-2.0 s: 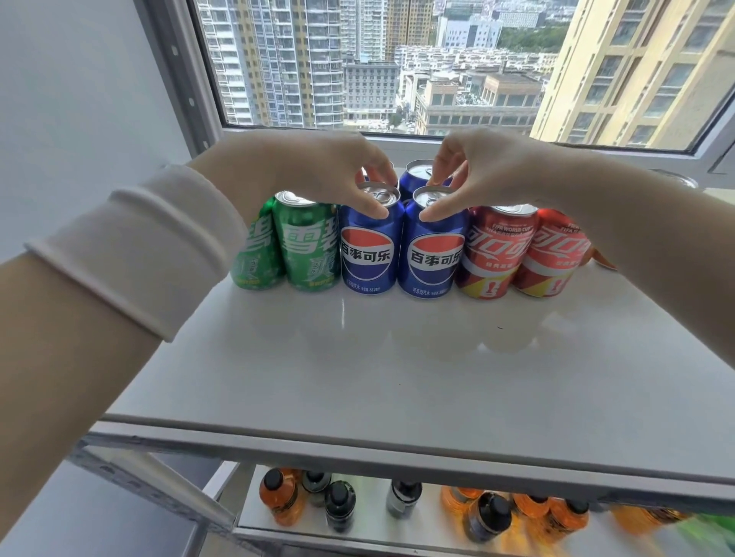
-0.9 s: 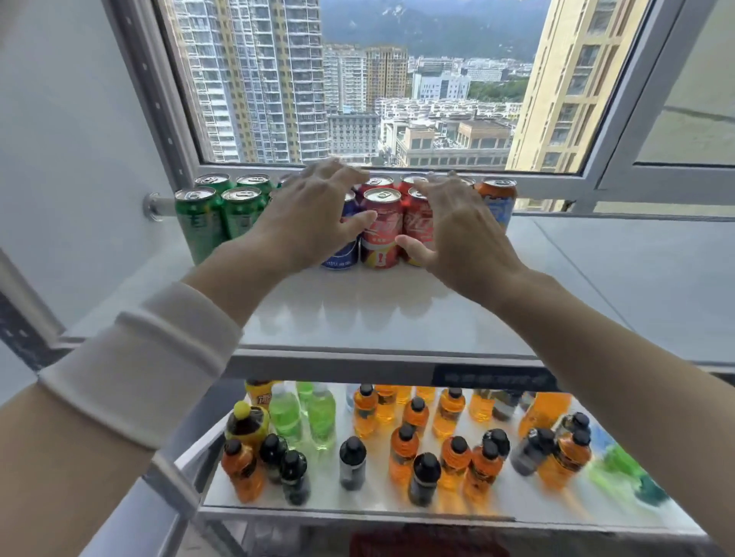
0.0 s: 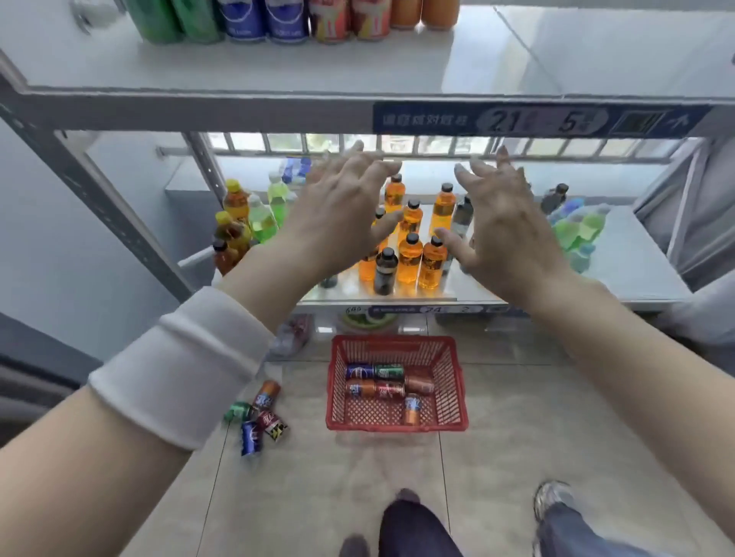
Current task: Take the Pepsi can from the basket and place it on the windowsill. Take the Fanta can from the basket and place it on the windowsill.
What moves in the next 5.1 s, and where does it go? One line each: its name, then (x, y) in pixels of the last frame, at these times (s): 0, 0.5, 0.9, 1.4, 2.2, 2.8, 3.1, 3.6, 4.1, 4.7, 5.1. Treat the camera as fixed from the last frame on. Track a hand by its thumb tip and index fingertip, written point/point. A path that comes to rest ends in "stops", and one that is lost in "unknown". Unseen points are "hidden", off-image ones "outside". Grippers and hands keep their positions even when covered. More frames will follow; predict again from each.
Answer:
orange Fanta can: (361, 389) (361, 389) (361, 389) (361, 389) (360, 392) (363, 395) (378, 393) (405, 376) (424, 306) (454, 150) (462, 37)
orange Fanta can: (412, 410) (412, 410) (412, 410) (412, 410) (413, 416) (419, 408) (427, 406) (452, 378) (483, 318) (538, 158) (559, 33)
left hand: (404, 209)/(396, 157) (430, 337)/(418, 293) (397, 370)/(386, 344) (394, 398)/(385, 391) (364, 384)/(362, 395) (368, 381)/(356, 399) (383, 382)/(372, 388) (413, 366)/(401, 369) (447, 324)/(418, 286) (485, 184)/(442, 118) (494, 60)/(457, 4)
right hand: (436, 231)/(463, 169) (471, 361)/(485, 313) (453, 390)/(464, 355) (432, 401)/(440, 385) (403, 415)/(412, 418) (408, 409)/(417, 407) (416, 406)/(421, 401) (441, 375)/(444, 368) (469, 318)/(478, 299) (520, 184)/(536, 146) (539, 47)/(554, 16)

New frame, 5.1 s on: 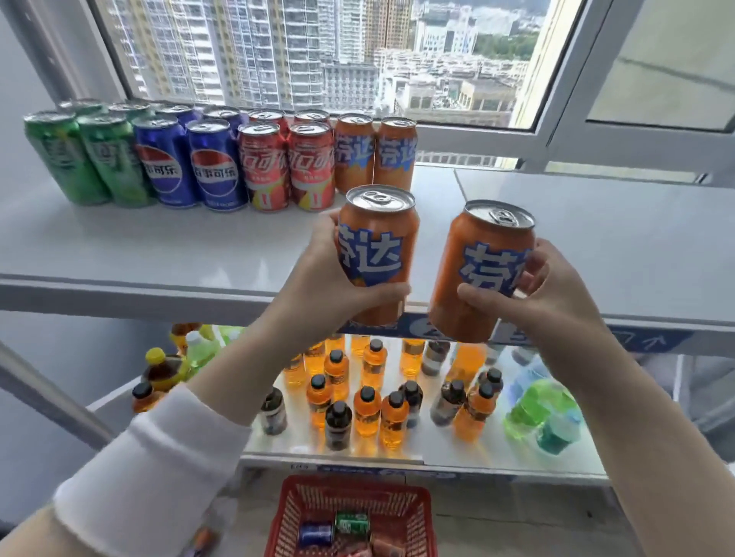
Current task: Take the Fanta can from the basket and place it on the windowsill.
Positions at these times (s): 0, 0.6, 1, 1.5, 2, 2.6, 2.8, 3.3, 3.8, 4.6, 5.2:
orange Fanta can: (376, 253) (367, 208) (367, 208) (364, 204) (363, 203) (358, 188) (359, 188) (361, 185) (361, 184) (367, 180) (367, 180)
orange Fanta can: (482, 271) (425, 207) (419, 208) (417, 208) (418, 203) (408, 188) (406, 186) (408, 183) stops
left hand: (406, 291)/(368, 220) (385, 226)/(352, 168) (385, 222)/(351, 168) (375, 177)/(388, 132) (378, 171)/(389, 150) (374, 150)/(375, 131) (373, 151)/(374, 130) (378, 151)/(377, 128) (377, 148)/(379, 126) (364, 141)/(369, 99) (351, 193)/(345, 123)
right hand: (451, 299)/(481, 242) (398, 216)/(431, 168) (395, 215)/(423, 168) (409, 186)/(412, 148) (405, 178)/(404, 147) (394, 160)/(396, 132) (393, 157)/(407, 128) (392, 151)/(418, 137) (391, 149)/(414, 133) (398, 153)/(431, 117) (400, 214)/(445, 146)

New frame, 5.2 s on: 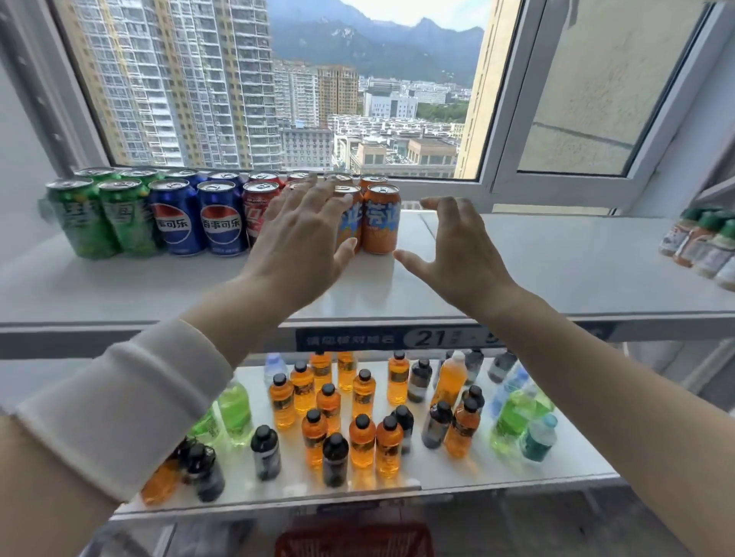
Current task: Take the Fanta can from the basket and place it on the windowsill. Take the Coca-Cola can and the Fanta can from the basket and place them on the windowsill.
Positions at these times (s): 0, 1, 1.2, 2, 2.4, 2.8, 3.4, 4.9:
red Coca-Cola can: hidden outside outside outside outside outside outside (170, 546)
orange Fanta can: hidden outside outside outside outside outside outside (285, 542)
left hand: (357, 236)/(348, 186) outside/(259, 523) outside/(283, 552) outside outside outside outside (145, 528)/(167, 477)
right hand: (394, 250)/(422, 199) outside outside outside outside outside outside outside/(286, 492)

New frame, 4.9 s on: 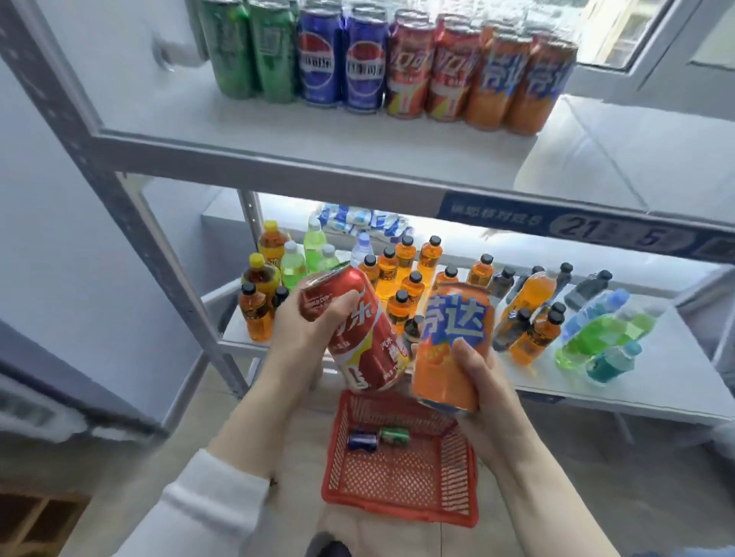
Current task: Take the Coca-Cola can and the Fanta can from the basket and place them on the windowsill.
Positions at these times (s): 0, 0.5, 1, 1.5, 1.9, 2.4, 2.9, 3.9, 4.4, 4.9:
red Coca-Cola can: (356, 328) (362, 237) (441, 153) (426, 95) (404, 87) (404, 89) (404, 94) stops
orange Fanta can: (452, 347) (467, 253) (523, 171) (567, 120) (559, 104) (553, 117) (553, 117) (555, 107) (550, 117) (552, 119)
left hand: (356, 302)/(348, 279) (378, 189)/(361, 169) (494, 94)/(457, 70) (473, 56)/(440, 21) (445, 58)/(414, 24) (446, 64)/(408, 28) (426, 97)/(398, 40) (428, 92)/(397, 38) (427, 93)/(398, 35) (421, 111)/(395, 65)
right hand: (461, 348)/(435, 318) (486, 247)/(446, 230) (546, 131)/(509, 134) (558, 109)/(581, 86) (563, 89)/(569, 75) (550, 113)/(583, 68) (546, 114)/(574, 85) (563, 85)/(571, 79) (550, 114)/(571, 83) (542, 121)/(569, 95)

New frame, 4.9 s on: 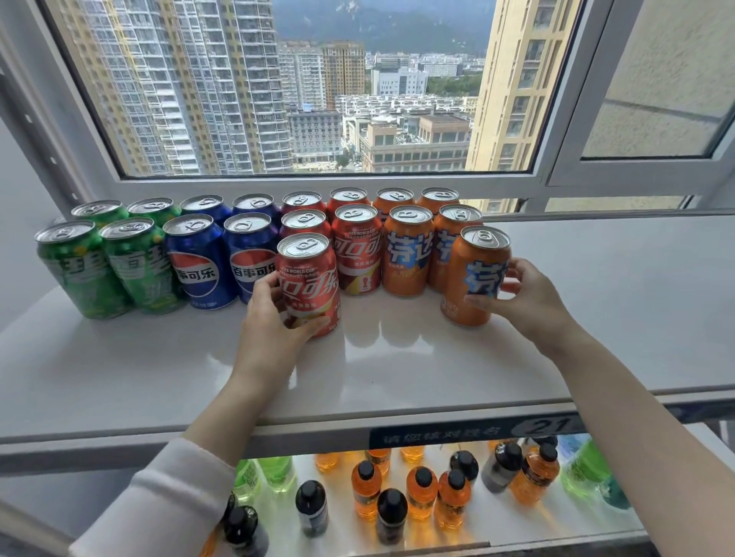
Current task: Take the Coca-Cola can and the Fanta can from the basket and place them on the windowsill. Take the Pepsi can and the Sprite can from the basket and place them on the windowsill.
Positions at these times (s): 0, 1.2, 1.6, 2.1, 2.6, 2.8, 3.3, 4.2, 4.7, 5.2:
left hand: (327, 315)/(288, 269) (329, 346)/(265, 289) (351, 470)/(285, 383) outside outside outside outside outside outside outside
right hand: (465, 298)/(485, 262) (501, 330)/(552, 277) (502, 462)/(564, 374) outside outside outside outside outside outside outside

